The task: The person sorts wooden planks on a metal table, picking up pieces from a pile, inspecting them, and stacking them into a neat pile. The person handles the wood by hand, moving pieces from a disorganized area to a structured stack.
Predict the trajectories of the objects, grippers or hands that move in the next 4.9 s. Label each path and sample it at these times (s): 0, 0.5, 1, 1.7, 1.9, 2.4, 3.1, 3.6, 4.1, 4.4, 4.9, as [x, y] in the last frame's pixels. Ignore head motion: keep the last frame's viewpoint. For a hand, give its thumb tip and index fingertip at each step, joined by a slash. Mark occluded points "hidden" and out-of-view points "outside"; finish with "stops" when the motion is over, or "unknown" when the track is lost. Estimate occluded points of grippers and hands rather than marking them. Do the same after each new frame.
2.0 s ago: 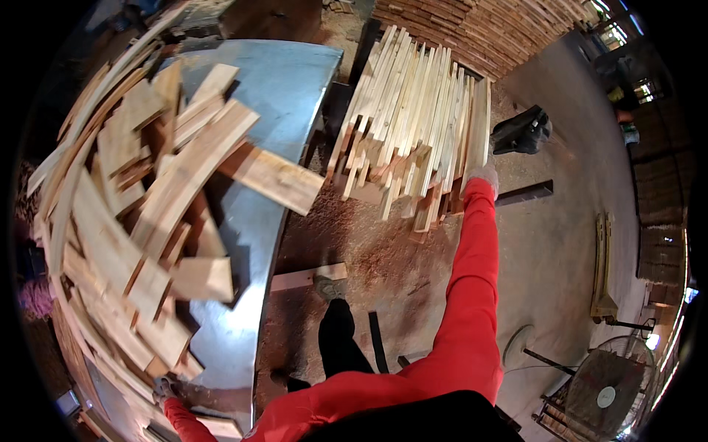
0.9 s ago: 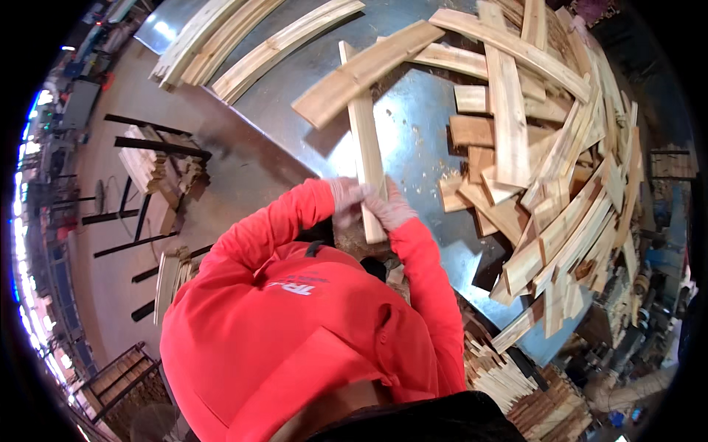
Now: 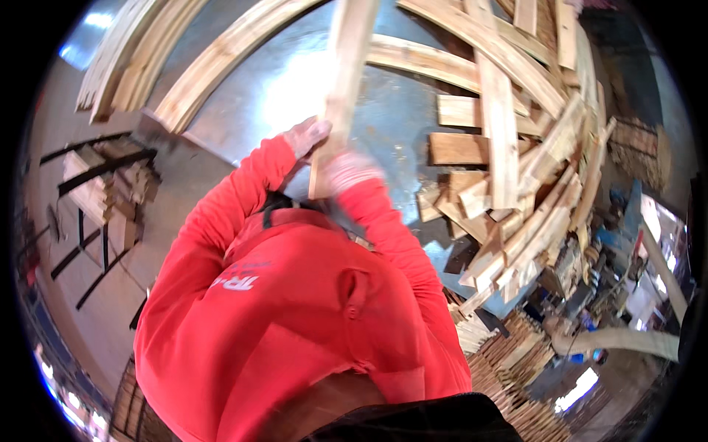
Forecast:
pale wooden plank: [341, 99] [298, 57] hidden hidden hidden hidden hidden hidden hidden hidden hidden
tan wooden plank: [347, 77] [308, 53] [264, 41] [280, 48] [287, 58] hidden hidden hidden hidden hidden hidden
light knotty wooden plank: [492, 46] [458, 29] [365, 76] [300, 83] [306, 80] [251, 59] hidden hidden hidden hidden hidden
bundle of pale planks: [227, 53] [227, 53] [244, 28] [269, 40] [267, 54] [230, 50] [266, 38] [163, 20] [148, 58] stops
orange-tinged wooden plank: hidden hidden hidden hidden hidden hidden hidden hidden [490, 90] [411, 101] [386, 82]
pale wooden plank: hidden hidden hidden hidden hidden hidden hidden hidden [479, 48] [479, 48] [447, 38]
left hand: [324, 137]/[325, 128] [259, 112]/[249, 92] [220, 74]/[202, 56] [255, 101]/[228, 64] [264, 117]/[240, 70] [222, 89]/[234, 74] [159, 78]/[151, 46] [154, 77]/[144, 42] [239, 84]/[238, 51] [389, 118]/[403, 122] [391, 28]/[374, 27]
right hand: [327, 168]/[335, 159] [494, 81]/[516, 61] [342, 93]/[335, 104] [265, 107]/[275, 108] [268, 125]/[268, 125] [278, 101]/[279, 96] [248, 97]/[307, 58] [193, 68]/[210, 42] [476, 160]/[506, 149] [463, 116]/[472, 113] [404, 67]/[410, 76]

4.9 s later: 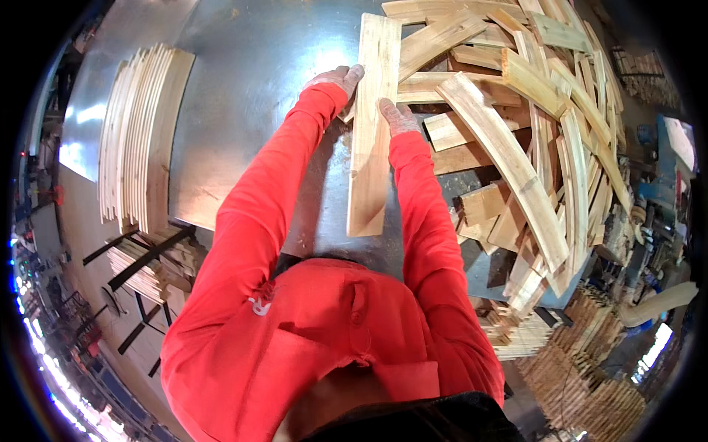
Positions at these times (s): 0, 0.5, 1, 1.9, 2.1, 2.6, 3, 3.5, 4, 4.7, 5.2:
orange-tinged wooden plank: [374, 124] [345, 147] [313, 155] [313, 150] [315, 148] [325, 216] [319, 224] hidden hidden hidden hidden
pale wooden plank: [420, 50] [314, 168] [307, 162] [321, 87] [322, 78] [325, 96] hidden hidden hidden hidden hidden
yellowish wooden plank: [535, 83] [535, 83] [377, 74] [414, 67] [413, 84] [299, 141] [296, 145] [248, 147] [263, 126] [268, 123] [228, 118]
pinkish wooden plank: [513, 164] [513, 164] [513, 164] [513, 164] [513, 164] [452, 160] [344, 159] [264, 164] [273, 127] [269, 144] [259, 138]
wooden plank with brown streaks: [426, 87] [426, 87] [426, 87] [426, 87] [426, 87] [426, 87] [426, 87] [376, 156] [293, 119] [281, 150] [278, 151]
left hand: [355, 69]/[341, 71] [298, 199]/[302, 190] [308, 190]/[311, 179] [309, 167]/[311, 160] [306, 162]/[314, 156] [294, 166]/[308, 155] [287, 166]/[307, 159] [265, 172]/[239, 148] [276, 192]/[240, 158] [269, 219]/[231, 188] [251, 249]/[223, 220]
right hand: [384, 104]/[398, 106] [359, 201]/[360, 190] [408, 116]/[420, 67] [464, 103]/[463, 69] [387, 70]/[396, 59] [460, 183]/[462, 147] [328, 76]/[344, 72] [347, 148]/[398, 131] [309, 158]/[317, 141] [308, 45]/[327, 29] [215, 198]/[229, 145]

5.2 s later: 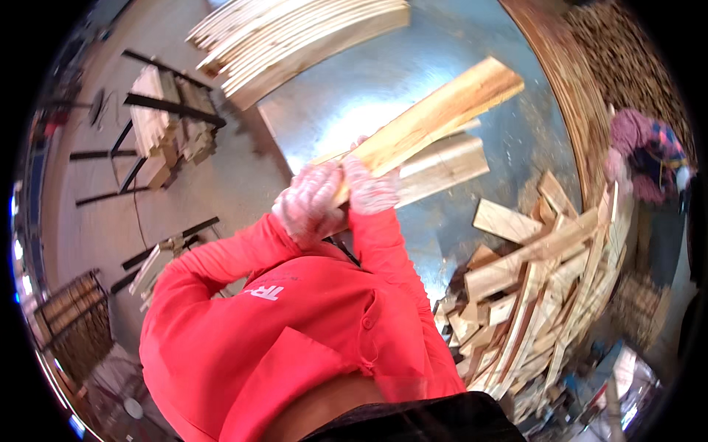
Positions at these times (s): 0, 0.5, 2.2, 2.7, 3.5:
yellowish wooden plank: [429, 119] [240, 96] hidden hidden hidden
bundle of pale planks: hidden [342, 182] [398, 134] [366, 113] [300, 6]
left hand: [337, 217]/[340, 175] [168, 164]/[162, 151] [344, 177]/[345, 121] [330, 145]/[331, 134] [258, 30]/[255, 4]
right hand: [358, 155]/[398, 130] [376, 134]/[396, 103] [363, 153]/[379, 157] [362, 116]/[397, 117] [276, 20]/[301, 20]

